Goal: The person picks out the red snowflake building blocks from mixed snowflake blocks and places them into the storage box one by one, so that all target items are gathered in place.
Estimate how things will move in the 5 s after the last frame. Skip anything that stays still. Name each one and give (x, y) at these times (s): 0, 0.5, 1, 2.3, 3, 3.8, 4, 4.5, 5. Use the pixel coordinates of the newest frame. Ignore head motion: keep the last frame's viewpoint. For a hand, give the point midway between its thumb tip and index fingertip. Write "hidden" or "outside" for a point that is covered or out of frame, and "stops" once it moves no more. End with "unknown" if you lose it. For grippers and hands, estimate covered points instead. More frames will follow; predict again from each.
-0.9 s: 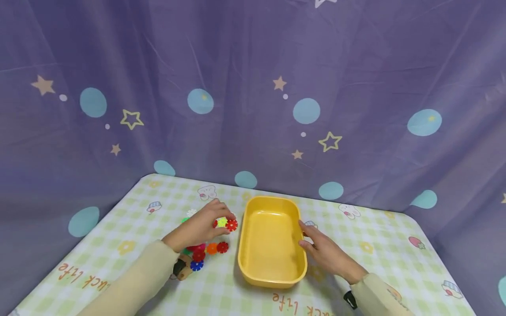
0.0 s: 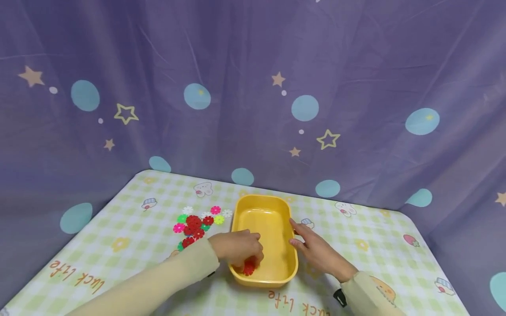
red snowflake block: (190, 231) (190, 230) (191, 228) (222, 228) (250, 253) (248, 247) (249, 250) (253, 253) (253, 253)
left hand: (244, 268) (202, 223) (189, 227) (219, 232) (245, 256) (245, 245) (245, 248) (231, 220) (198, 236)

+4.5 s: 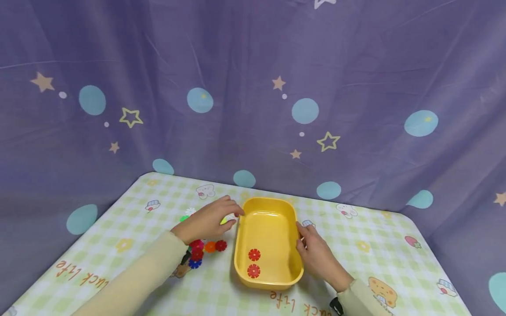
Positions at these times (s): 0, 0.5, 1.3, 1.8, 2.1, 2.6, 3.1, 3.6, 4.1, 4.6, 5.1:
red snowflake block: hidden (205, 234) (207, 234) (233, 225) (255, 234) (256, 239) stops
red snowflake block: (201, 220) (201, 220) (201, 220) (201, 220) (201, 220) (201, 220) (201, 220) (201, 221) (201, 221) (212, 217) (249, 222)
left hand: (233, 220) (200, 236) (203, 237) (230, 228) (250, 238) (253, 242) (256, 232) (208, 216) (198, 226) (207, 219) (244, 224)

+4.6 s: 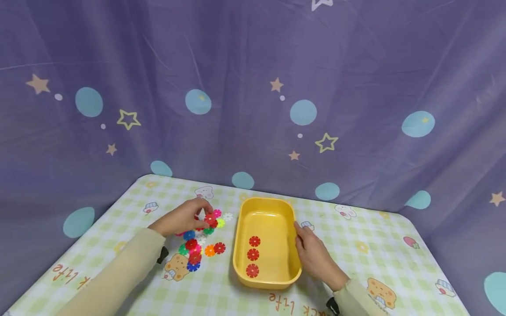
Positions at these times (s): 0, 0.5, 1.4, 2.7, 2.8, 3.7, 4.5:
red snowflake block: (210, 219) (248, 224) (257, 227) stops
red snowflake block: (213, 224) hidden hidden (215, 223) (215, 224) (230, 209) (259, 215)
left hand: (206, 221) (243, 226) (253, 226) (211, 227) (210, 227) (226, 213) (252, 217)

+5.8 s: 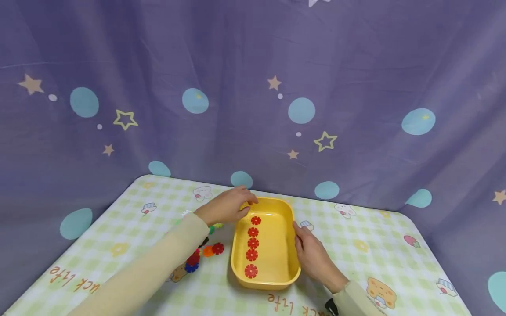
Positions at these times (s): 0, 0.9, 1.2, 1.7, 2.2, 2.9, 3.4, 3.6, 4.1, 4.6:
red snowflake block: (217, 248) (218, 248) (218, 248) (218, 250) (223, 232) (265, 258) (264, 264) (263, 264) (272, 270) (272, 271)
left hand: (247, 208) (211, 251) (213, 250) (211, 253) (217, 235) (258, 260) (261, 263) (257, 262) (266, 268) (233, 243)

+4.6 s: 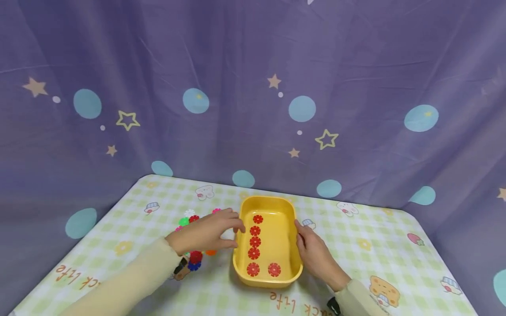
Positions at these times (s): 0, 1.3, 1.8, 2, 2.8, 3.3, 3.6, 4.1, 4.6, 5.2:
red snowflake block: hidden (194, 244) (214, 234) (229, 235) (268, 250) (274, 254) stops
red snowflake block: (200, 225) (200, 225) (200, 225) (200, 225) (200, 225) (200, 225) (200, 225) (199, 225) (200, 225) (223, 218)
left hand: (235, 242) (189, 246) (210, 237) (226, 237) (264, 252) (268, 256) (257, 236) (198, 229) (196, 229) (219, 221)

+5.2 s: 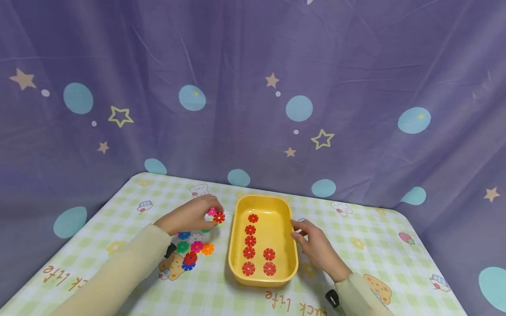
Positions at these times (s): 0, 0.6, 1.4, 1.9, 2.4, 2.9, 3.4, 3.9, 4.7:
red snowflake block: (219, 218) (260, 231) (269, 242) stops
red snowflake block: (189, 218) (189, 218) (189, 218) (189, 218) (189, 218) (190, 218) (189, 218) (197, 211) (243, 224)
left hand: (215, 220) (255, 234) (261, 243) (261, 234) (200, 220) (187, 220) (182, 221) (193, 215) (240, 225)

